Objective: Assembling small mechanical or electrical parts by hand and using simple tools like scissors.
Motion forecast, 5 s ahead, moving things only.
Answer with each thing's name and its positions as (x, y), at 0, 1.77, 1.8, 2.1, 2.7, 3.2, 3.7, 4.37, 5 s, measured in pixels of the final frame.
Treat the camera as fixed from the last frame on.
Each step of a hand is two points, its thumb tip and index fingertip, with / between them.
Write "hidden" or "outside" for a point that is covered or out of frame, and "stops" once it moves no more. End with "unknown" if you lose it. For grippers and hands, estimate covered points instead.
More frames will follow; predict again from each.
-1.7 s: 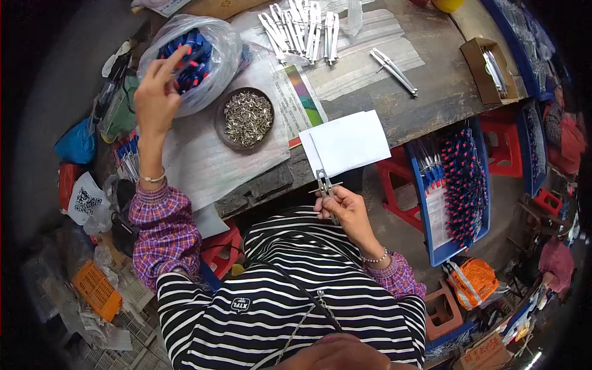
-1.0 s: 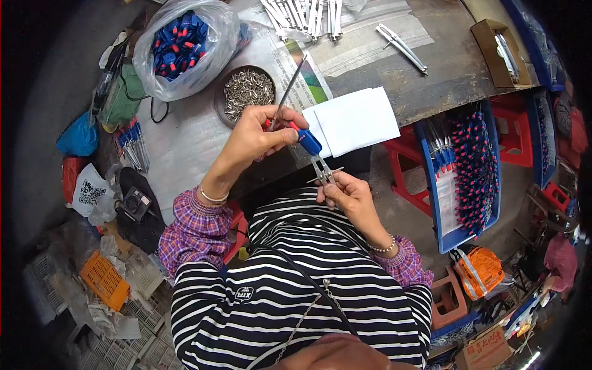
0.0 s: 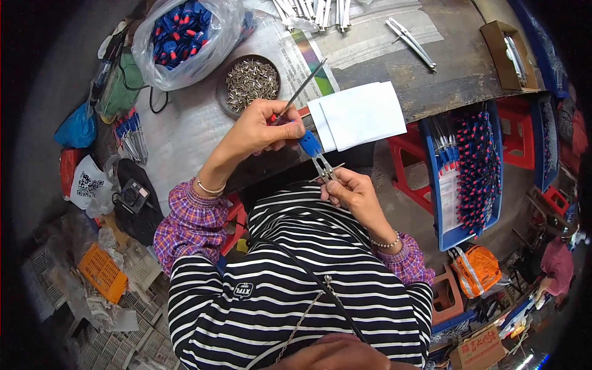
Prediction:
metal drawing compass body: (329, 178) (326, 190) (326, 189) (326, 189) (327, 179) (323, 186) stops
blue plastic cap with red tip: (310, 143) (309, 176) (308, 177) (309, 179) (308, 173) (306, 181) stops
red-handled screwdriver: (290, 102) (306, 169) (305, 169) (305, 174) (301, 168) (298, 181) (291, 174) (289, 179) (289, 174)
left hand: (304, 131)/(299, 134) (302, 186)/(312, 167) (302, 186)/(312, 168) (303, 186)/(311, 170) (301, 182)/(309, 160) (302, 189)/(308, 171) (297, 188)/(303, 168) stops
right hand: (327, 184)/(320, 182) (320, 191)/(317, 199) (320, 191)/(317, 199) (320, 189)/(318, 201) (328, 188)/(330, 171) (325, 194)/(323, 178) (323, 194)/(322, 178) (326, 191)/(323, 172) (326, 192)/(325, 174)

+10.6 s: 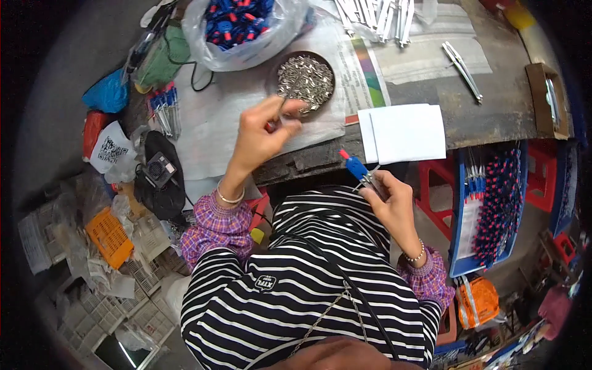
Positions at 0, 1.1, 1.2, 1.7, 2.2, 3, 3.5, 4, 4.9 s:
metal drawing compass body: (375, 187) (366, 186) (363, 184) (364, 186) (358, 185) (358, 191) (362, 192) (361, 189) (357, 186)
blue plastic cap with red tip: (355, 166) (349, 162) (349, 161) (347, 162) (345, 165) (342, 169) (349, 167) stops
red-handled screwdriver: (279, 111) (282, 91) (293, 103) (329, 131) (332, 135) (332, 138) (317, 141) (294, 78) (338, 138)
left hand: (294, 129)/(301, 105) (309, 122)/(307, 118) (319, 137)/(317, 132) (336, 167)/(332, 153) (334, 169)/(325, 156) (337, 174)/(340, 147) (334, 160)/(340, 137) (295, 93)/(293, 86) (340, 165)/(343, 154)
right hand: (364, 190)/(372, 179) (358, 184)/(353, 173) (357, 185)/(351, 178) (357, 185)/(357, 166) (355, 189)/(360, 169) (354, 191)/(351, 177) (358, 192)/(350, 181) (357, 187)/(351, 177) (353, 188)/(348, 175)

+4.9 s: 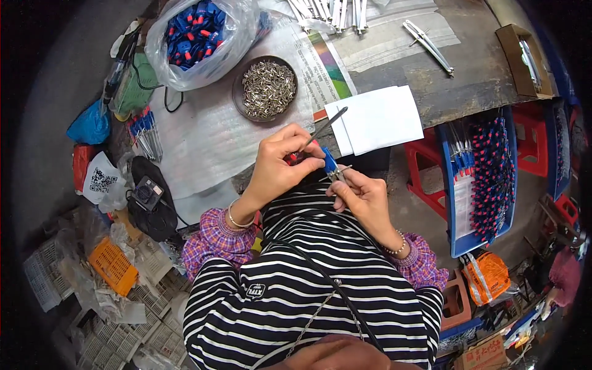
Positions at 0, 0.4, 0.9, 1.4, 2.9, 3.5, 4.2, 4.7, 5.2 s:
metal drawing compass body: (339, 182) (341, 184) (345, 183) (374, 180) (369, 183) (364, 206) (383, 192) (412, 167) (376, 183)
blue plastic cap with red tip: (329, 161) (327, 161) (331, 163) (363, 146) (361, 157) (358, 188) (376, 168) (412, 146) (371, 159)
red-handled screwdriver: (312, 138) (303, 133) (311, 126) (320, 102) (357, 129) (356, 177) (355, 115) (359, 94) (328, 92)
left hand: (318, 164)/(319, 153) (318, 163)/(318, 146) (329, 170)/(330, 150) (344, 121)/(350, 115) (347, 140)/(357, 130) (347, 184)/(354, 179) (350, 136)/(361, 121) (352, 108)/(359, 92) (347, 105)/(355, 100)
right hand: (335, 184)/(329, 172) (336, 187)/(332, 171) (341, 187)/(335, 175) (370, 168)/(362, 167) (366, 178)/(360, 174) (358, 195)/(348, 184) (381, 173)/(371, 166) (411, 151)/(409, 136) (372, 164)/(364, 159)

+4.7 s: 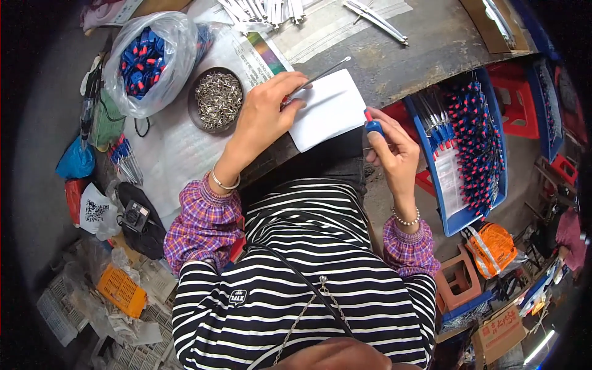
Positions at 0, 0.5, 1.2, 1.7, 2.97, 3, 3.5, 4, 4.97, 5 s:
metal drawing compass body: (376, 150) (342, 173) (332, 173) (334, 175) (334, 172) (333, 172) (335, 196) (322, 215) (323, 195) (326, 195)
blue plastic cap with red tip: (374, 128) (333, 149) (319, 139) (320, 139) (320, 140) (320, 140) (321, 171) (311, 200) (309, 174) (309, 172)
red-handled screwdriver: (306, 85) (264, 92) (254, 134) (273, 188) (268, 138) (267, 137) (296, 134) (292, 174) (280, 140) (278, 137)
left hand: (302, 102)/(306, 84) (286, 101)/(293, 94) (288, 134)/(294, 127) (308, 161)/(315, 159) (300, 142)/(304, 139) (297, 141)/(301, 139) (304, 162)/(309, 147) (303, 194)/(311, 191) (296, 164)/(302, 162) (295, 159)/(301, 157)
right hand: (373, 134)/(369, 119) (334, 155)/(326, 150) (317, 147)/(313, 150) (314, 150)/(311, 150) (316, 150)/(313, 150) (316, 149)/(313, 149) (324, 175)/(313, 174) (317, 200)/(311, 206) (314, 183)/(304, 172) (315, 181)/(306, 164)

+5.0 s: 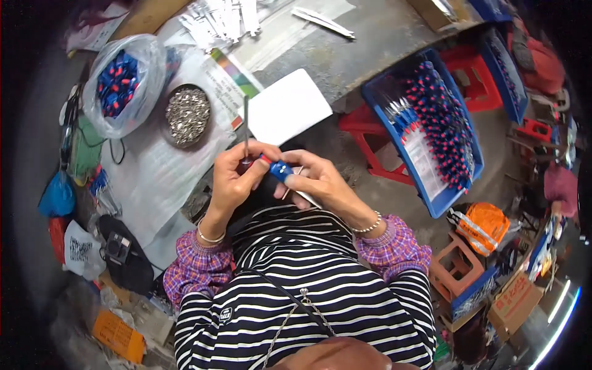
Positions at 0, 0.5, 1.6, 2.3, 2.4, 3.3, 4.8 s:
metal drawing compass body: (302, 191) (306, 166) (299, 166) (299, 164) (298, 164) (304, 178) (307, 203)
blue plastic cap with red tip: (280, 170) (283, 138) (281, 143) (276, 137) (277, 137) (281, 151) (290, 181)
red-handled screwdriver: (246, 141) (221, 109) (234, 154) (199, 125) (207, 126) (236, 122) (273, 158)
left hand: (264, 159)/(270, 157) (248, 118)/(252, 108) (271, 143)/(271, 138) (252, 130)/(253, 127) (245, 134)/(248, 129) (254, 143)/(253, 134) (281, 176)/(281, 170)
right hand: (288, 177)/(277, 165) (294, 155)/(289, 158) (285, 157)/(280, 164) (286, 155)/(281, 161) (286, 155)/(281, 161) (291, 169)/(283, 162) (289, 186)/(284, 192)

